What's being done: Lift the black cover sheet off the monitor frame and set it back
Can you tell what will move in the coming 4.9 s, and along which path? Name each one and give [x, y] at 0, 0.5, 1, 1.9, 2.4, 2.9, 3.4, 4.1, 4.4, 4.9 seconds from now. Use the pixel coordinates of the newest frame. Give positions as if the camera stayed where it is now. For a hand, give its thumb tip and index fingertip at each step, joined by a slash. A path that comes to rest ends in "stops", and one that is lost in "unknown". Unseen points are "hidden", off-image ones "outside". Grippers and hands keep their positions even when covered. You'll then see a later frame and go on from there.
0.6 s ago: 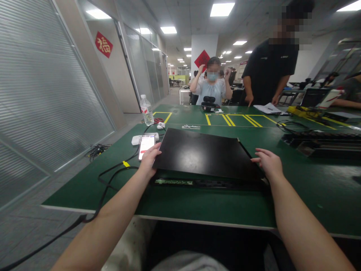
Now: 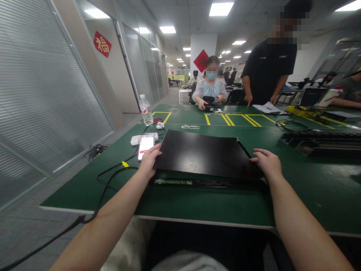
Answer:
right hand: [255, 154]/[253, 152] [255, 156]/[252, 154] [253, 157]/[250, 156] stops

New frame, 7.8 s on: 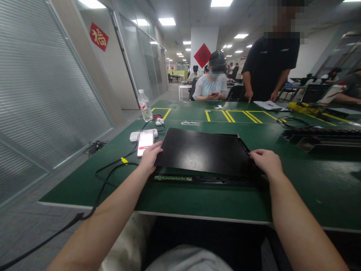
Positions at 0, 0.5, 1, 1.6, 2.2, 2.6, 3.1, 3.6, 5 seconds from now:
left hand: [163, 150]/[163, 141] [163, 151]/[164, 142] [166, 148]/[166, 143] [166, 151]/[164, 146] [166, 156]/[166, 154] [166, 156]/[165, 155] [165, 156]/[165, 155] [164, 156]/[165, 154] [172, 161]/[171, 153]

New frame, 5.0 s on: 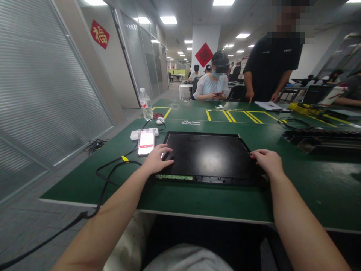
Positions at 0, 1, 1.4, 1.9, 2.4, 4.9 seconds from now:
left hand: [173, 161]/[172, 153] [170, 173]/[174, 160] [170, 173]/[172, 161] [170, 172]/[172, 160] [171, 170]/[171, 156] [175, 149]/[177, 143]

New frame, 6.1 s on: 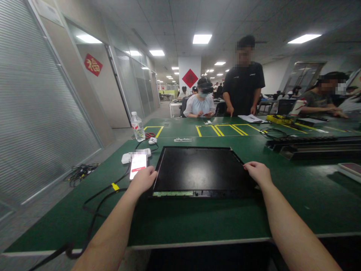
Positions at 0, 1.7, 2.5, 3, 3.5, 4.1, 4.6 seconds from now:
black cover sheet: [199, 169] [198, 166] [199, 166] [199, 168] [199, 167] [200, 162] [198, 158]
left hand: [155, 172]/[153, 178] [161, 166]/[157, 160] [165, 163]/[162, 160] [163, 170]/[163, 160] [162, 163]/[163, 159] [164, 165]/[162, 153] [154, 161]/[155, 152]
right hand: [245, 166]/[243, 168] [245, 166]/[242, 168] [244, 166]/[242, 168] [244, 166]/[242, 168] [244, 166]/[242, 168] [245, 165]/[244, 165] [245, 159]/[243, 158]

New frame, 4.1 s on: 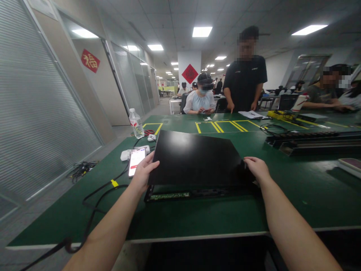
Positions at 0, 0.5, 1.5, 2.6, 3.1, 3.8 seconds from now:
black cover sheet: [197, 159] [196, 154] hidden [265, 148] [261, 147] [256, 147]
left hand: [161, 162]/[160, 150] [152, 158]/[153, 149] [153, 151]/[157, 162] [172, 177]/[171, 173] stops

